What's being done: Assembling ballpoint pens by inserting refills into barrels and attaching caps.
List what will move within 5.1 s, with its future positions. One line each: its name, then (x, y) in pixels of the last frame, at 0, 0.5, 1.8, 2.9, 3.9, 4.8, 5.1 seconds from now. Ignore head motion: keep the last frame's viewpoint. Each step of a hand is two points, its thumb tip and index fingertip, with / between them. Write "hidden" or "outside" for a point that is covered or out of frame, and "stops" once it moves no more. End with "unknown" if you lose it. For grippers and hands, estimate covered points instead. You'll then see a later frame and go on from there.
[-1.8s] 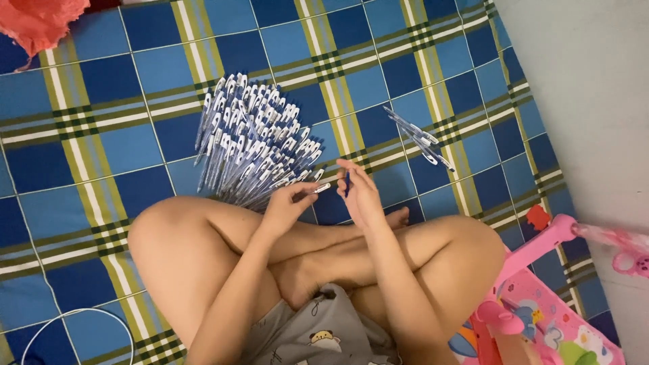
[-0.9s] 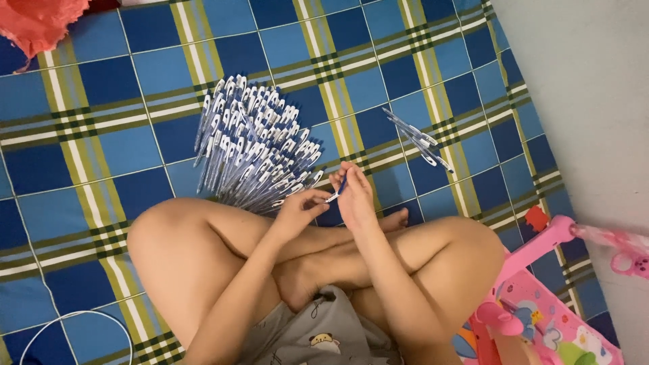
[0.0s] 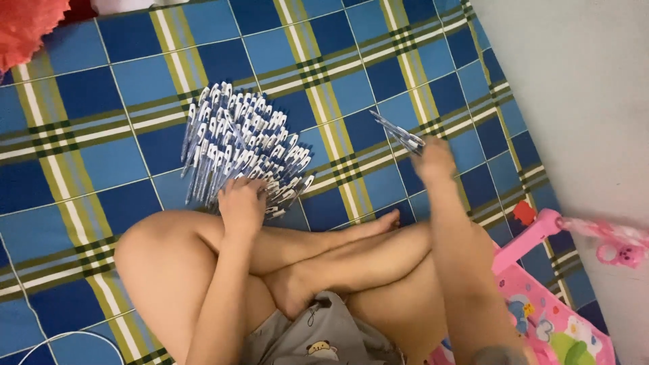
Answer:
blue and white ballpoint pen: hidden (367, 140) (323, 194) (314, 183) (284, 187) (295, 195) (301, 196)
blue and white ballpoint pen: hidden (369, 142) (377, 174) stops
blue and white ballpoint pen: hidden (367, 142) (359, 158) stops
blue and white ballpoint pen: (395, 151) (372, 145) (387, 175) stops
blue and white ballpoint pen: (401, 132) (364, 135) (357, 143) stops
left hand: (264, 193)/(264, 188) (270, 196)/(265, 187) (317, 204)/(319, 198) (307, 176)/(307, 180) (285, 198)/(284, 181) (299, 202)/(304, 188) (298, 204)/(303, 190)
right hand: (411, 154)/(427, 142) (383, 160)/(379, 144) (356, 167)/(344, 167) (328, 180)/(319, 180) (348, 175)/(346, 166) (353, 169)/(345, 176) (347, 175)/(341, 182)

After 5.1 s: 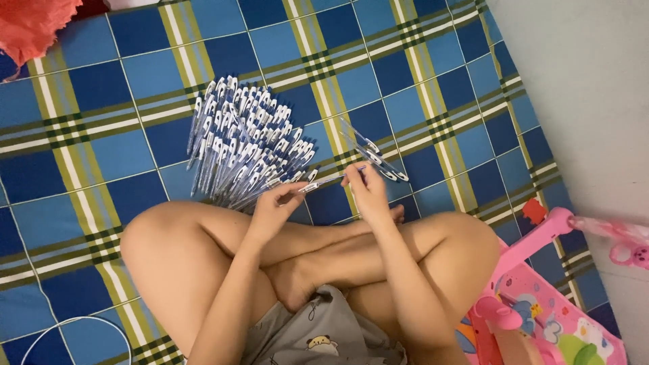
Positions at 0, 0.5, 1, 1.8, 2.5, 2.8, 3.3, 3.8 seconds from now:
blue and white ballpoint pen: (381, 169) (381, 169) (381, 169) (379, 166) (358, 190) (327, 202) (327, 195) (322, 198)
left hand: (302, 197)/(307, 184) (307, 201)/(313, 186) (312, 199)/(317, 185) (297, 197)/(306, 189) (311, 199)/(309, 174) (325, 207)/(325, 206) (322, 206)/(319, 199) (322, 202)/(320, 198)
right hand: (351, 169)/(345, 176) (350, 169)/(339, 164) (340, 172)/(332, 171) (342, 165)/(356, 178) (364, 199)/(357, 191) (337, 196)/(341, 192) (359, 167)/(350, 164) (377, 163)/(367, 158)

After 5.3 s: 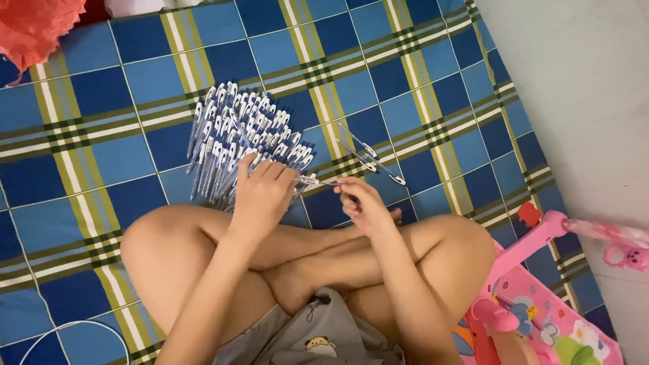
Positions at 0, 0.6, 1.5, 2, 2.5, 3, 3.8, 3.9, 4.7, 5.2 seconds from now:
blue and white ballpoint pen: (303, 179) (291, 190) (305, 198) (306, 199) (312, 195) (310, 203) hidden hidden hidden hidden
blue and white ballpoint pen: (360, 158) (360, 158) (360, 158) (360, 158) (360, 158) (360, 158) (358, 158) (359, 159) (315, 199) (318, 195)
left hand: (292, 177)/(293, 177) (297, 198)/(297, 195) (303, 206)/(302, 200) (303, 209)/(302, 202) (306, 210)/(304, 202) (305, 212)/(305, 206) (261, 189)/(262, 186) (260, 190)/(262, 186) (314, 209)/(316, 196) (317, 204)/(318, 198)
right hand: (343, 187)/(339, 181) (357, 170)/(352, 177) (351, 172)/(349, 179) (348, 179)/(339, 168) (332, 180)/(325, 174) (331, 184)/(337, 211) (364, 173)/(368, 165) (368, 173)/(371, 171) (332, 193)/(332, 190) (339, 185)/(330, 182)

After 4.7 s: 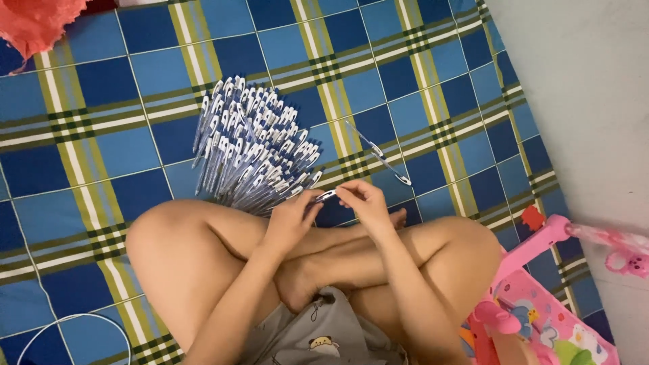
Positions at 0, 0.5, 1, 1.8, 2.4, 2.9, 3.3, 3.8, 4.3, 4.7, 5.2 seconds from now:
blue and white ballpoint pen: (322, 197) (326, 193) (316, 193) (289, 176) (289, 196) (297, 190) (302, 194) (306, 197) (318, 207) (321, 200) (316, 200)
left hand: (321, 207)/(323, 194) (325, 202)/(326, 196) (315, 197)/(318, 190) (281, 179)/(286, 172) (291, 191)/(290, 174) (300, 196)/(300, 185) (301, 201)/(304, 188) (307, 205)/(311, 193) (320, 216)/(324, 204) (322, 212)/(322, 198) (315, 207)/(320, 197)
right hand: (339, 191)/(339, 188) (346, 183)/(338, 180) (362, 177)/(355, 177) (349, 180)/(346, 176) (355, 174)/(351, 182) (357, 173)/(353, 183) (352, 176)/(349, 185) (349, 184)/(332, 175) (348, 178)/(334, 174) (341, 181)/(335, 171) (336, 196)/(335, 196)

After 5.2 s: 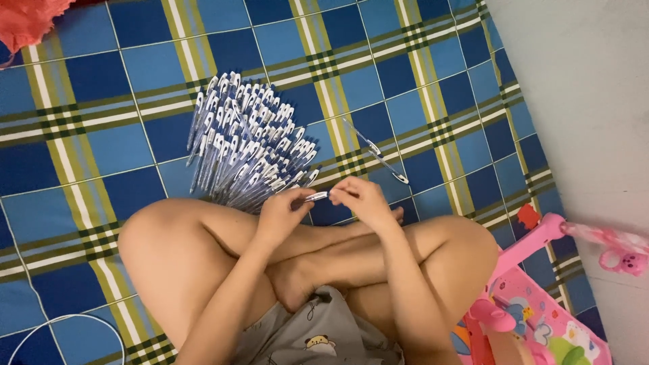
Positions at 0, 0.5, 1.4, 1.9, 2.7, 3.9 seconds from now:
blue and white ballpoint pen: (313, 197) (253, 162) hidden hidden hidden hidden
blue and white ballpoint pen: (391, 170) (391, 169) (329, 200) (323, 194) (321, 185) (290, 181)
left hand: (313, 204)/(317, 194) (254, 171)/(259, 162) (320, 205)/(329, 190) (318, 201)/(321, 192) (308, 178)/(312, 183) (288, 177)/(303, 182)
right hand: (333, 193)/(333, 193) (389, 178)/(399, 170) (343, 198)/(340, 196) (359, 174)/(351, 172) (340, 176)/(323, 184) (367, 174)/(360, 181)

